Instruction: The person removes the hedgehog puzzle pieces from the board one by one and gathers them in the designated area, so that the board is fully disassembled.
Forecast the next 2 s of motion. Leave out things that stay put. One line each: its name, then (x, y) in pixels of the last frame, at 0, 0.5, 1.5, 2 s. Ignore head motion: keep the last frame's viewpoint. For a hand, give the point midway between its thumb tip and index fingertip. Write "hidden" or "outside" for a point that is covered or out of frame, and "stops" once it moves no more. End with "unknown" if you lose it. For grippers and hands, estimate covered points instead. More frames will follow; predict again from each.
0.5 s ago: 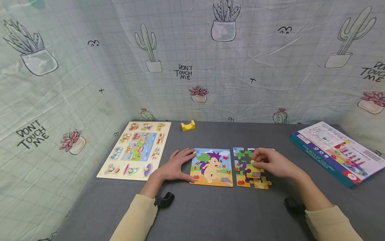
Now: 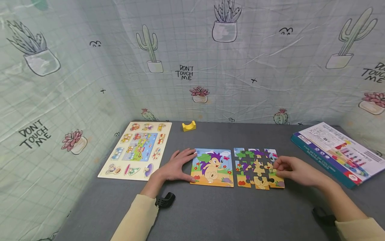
right hand: (274, 173) (277, 176) (277, 183) unknown

